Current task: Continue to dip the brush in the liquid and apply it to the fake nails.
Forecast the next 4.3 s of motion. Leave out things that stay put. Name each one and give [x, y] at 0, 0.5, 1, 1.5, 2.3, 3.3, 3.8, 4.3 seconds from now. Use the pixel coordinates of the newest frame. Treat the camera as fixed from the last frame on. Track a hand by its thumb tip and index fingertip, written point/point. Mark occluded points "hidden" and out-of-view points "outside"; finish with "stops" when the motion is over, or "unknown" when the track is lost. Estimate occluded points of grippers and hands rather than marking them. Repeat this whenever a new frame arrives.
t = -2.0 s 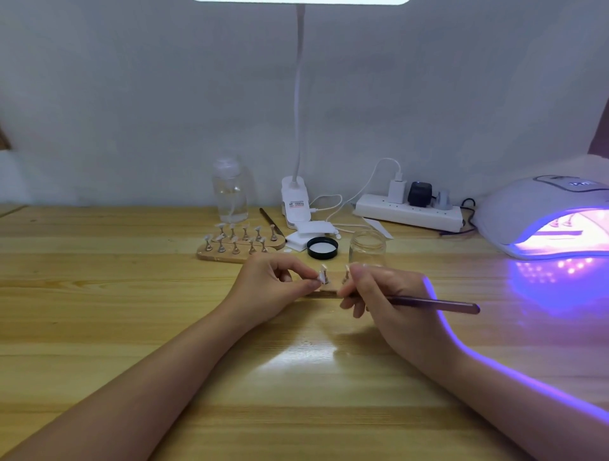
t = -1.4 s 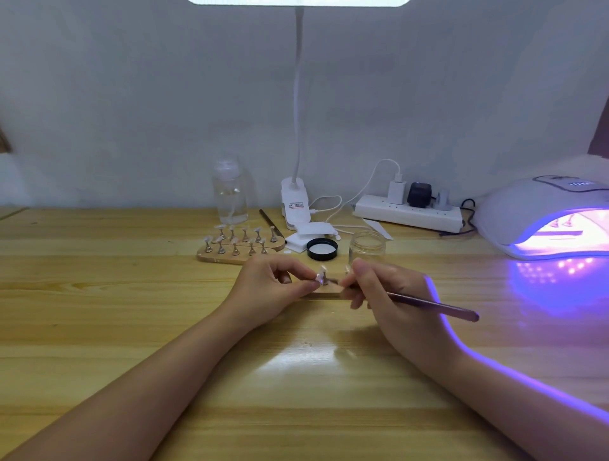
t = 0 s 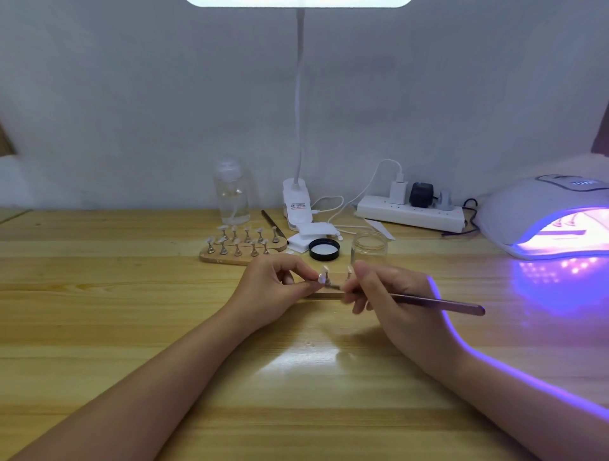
purple-handled nail brush: [405, 298] [393, 300] [397, 295] [399, 295] [396, 292] [407, 297] [405, 296] [402, 293]
left hand: [324, 282]/[321, 280] [324, 279]/[322, 276] [322, 279]/[330, 268] [322, 281]/[329, 264] [325, 280]/[332, 272] [323, 286]/[333, 279] stops

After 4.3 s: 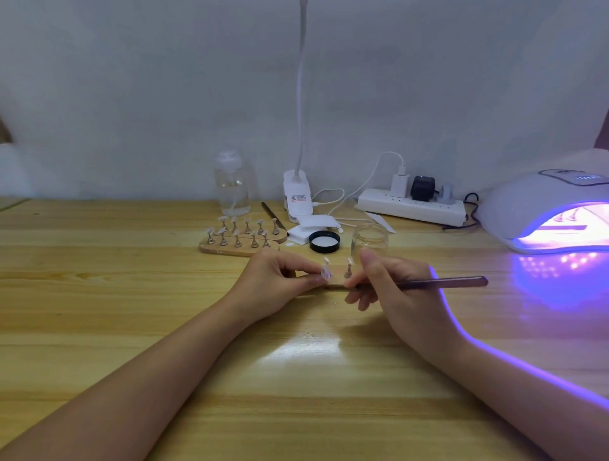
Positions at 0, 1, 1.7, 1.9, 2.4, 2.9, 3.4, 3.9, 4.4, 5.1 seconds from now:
purple-handled nail brush: [403, 284] [405, 282] [398, 286] [398, 285] [406, 287] [398, 293] [397, 290] [399, 289] [413, 281] [449, 199]
fake nail on small metal stand: [324, 274] [322, 271] [321, 274] [324, 275] [324, 274] [322, 269] [322, 267] [320, 270] [310, 263] [311, 266]
left hand: [327, 278]/[336, 268] [329, 276]/[334, 266] [325, 277]/[324, 275] [325, 277]/[325, 274] [324, 278]/[325, 275] [326, 274]/[326, 271] [324, 273]/[332, 266] [329, 274]/[334, 264] [314, 265]/[316, 262] [326, 273]/[313, 229]
right hand: [361, 251]/[342, 277] [363, 248]/[339, 267] [355, 253]/[335, 274] [353, 249]/[335, 268] [355, 250]/[338, 273] [346, 256]/[333, 285] [348, 255]/[335, 281] [351, 254]/[333, 275] [372, 245]/[346, 267] [396, 180]/[399, 201]

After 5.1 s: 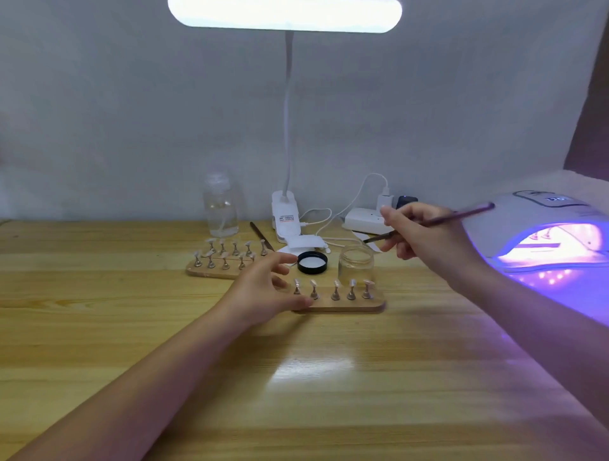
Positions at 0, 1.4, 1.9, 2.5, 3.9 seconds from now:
purple-handled nail brush: [429, 223] [429, 217] [402, 309] [391, 310] [399, 305]
left hand: [313, 296]/[300, 251] [320, 293]/[321, 291] [318, 288]/[322, 278] [315, 287]/[320, 277] [311, 282]/[313, 277]
right hand: [378, 205]/[382, 225] [397, 179]/[397, 220] [362, 266]/[339, 289] [353, 270]/[332, 297] [358, 260]/[336, 286]

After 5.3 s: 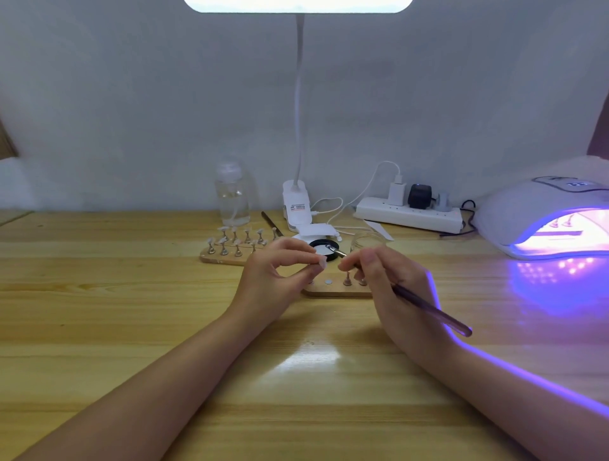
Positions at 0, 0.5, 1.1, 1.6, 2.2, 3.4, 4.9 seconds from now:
left hand: [324, 266]/[327, 252] [322, 266]/[327, 247] [329, 267]/[330, 250] [328, 268]/[328, 251] [327, 265]/[333, 251] [328, 267]/[331, 257] [332, 269]/[332, 264]
right hand: [369, 247]/[340, 265] [354, 246]/[337, 281] [356, 251]/[339, 283] [357, 250]/[337, 280] [354, 249]/[338, 277] [354, 248]/[337, 272] [368, 244]/[341, 282]

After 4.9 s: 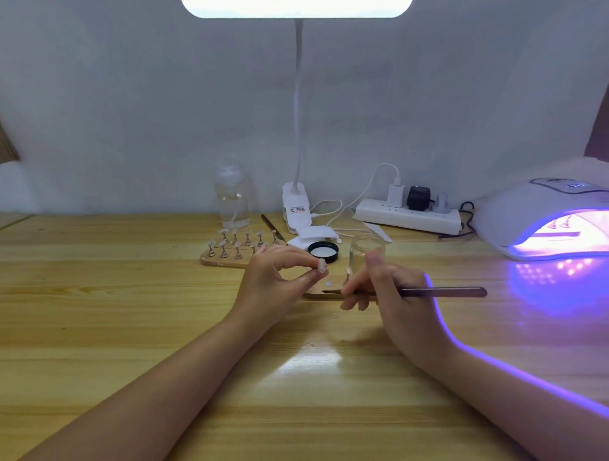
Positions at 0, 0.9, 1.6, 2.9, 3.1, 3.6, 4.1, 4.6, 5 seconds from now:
purple-handled nail brush: [405, 292] [376, 291] [368, 301] [406, 276] [453, 214] [381, 217] [425, 204] [424, 235] [419, 281]
fake nail on small metal stand: [322, 266] [327, 284] stops
fake nail on small metal stand: [347, 278] [339, 266] hidden [327, 266] [318, 258] [313, 255] [309, 249] [311, 254] [319, 262]
left hand: [332, 271]/[332, 266] [338, 286]/[319, 234] [338, 294]/[322, 243] [334, 270]/[333, 269] [324, 263]/[324, 259] [321, 261]/[322, 258] [314, 258]/[318, 256] [319, 260]/[325, 259] [320, 265]/[325, 262]
right hand: [367, 247]/[341, 284] [332, 271]/[338, 257] [325, 286]/[334, 263] [354, 241]/[353, 240] [406, 189]/[393, 211] [346, 223]/[372, 234] [388, 199]/[404, 218] [383, 212]/[377, 226] [385, 235]/[356, 266]

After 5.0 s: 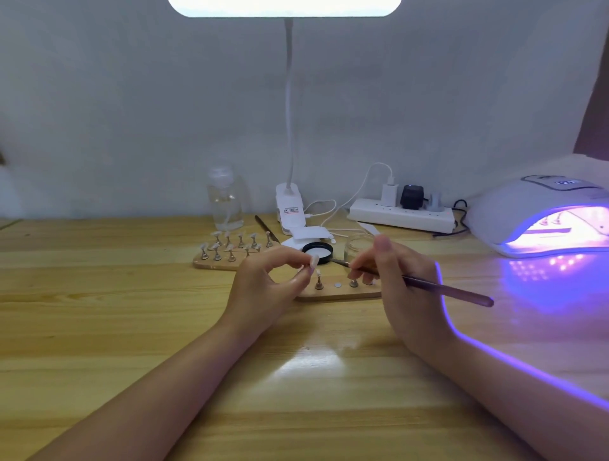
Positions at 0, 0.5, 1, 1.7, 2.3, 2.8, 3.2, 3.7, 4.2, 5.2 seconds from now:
purple-handled nail brush: [413, 281] [393, 281] [394, 281] [398, 281] [402, 283] [400, 281] [396, 283] [396, 287] [392, 289] [385, 289]
left hand: [314, 267]/[319, 264] [313, 270]/[320, 258] [315, 269]/[321, 252] [317, 269]/[321, 253] [317, 270]/[321, 251] [314, 265]/[318, 256] [314, 264]/[311, 261] stops
right hand: [379, 235]/[350, 267] [359, 240]/[338, 268] [357, 237]/[340, 264] [358, 238]/[340, 271] [362, 238]/[341, 271] [355, 241]/[337, 278] [364, 239]/[342, 265] [356, 247]/[333, 283] [348, 241]/[334, 282] [341, 247]/[328, 270]

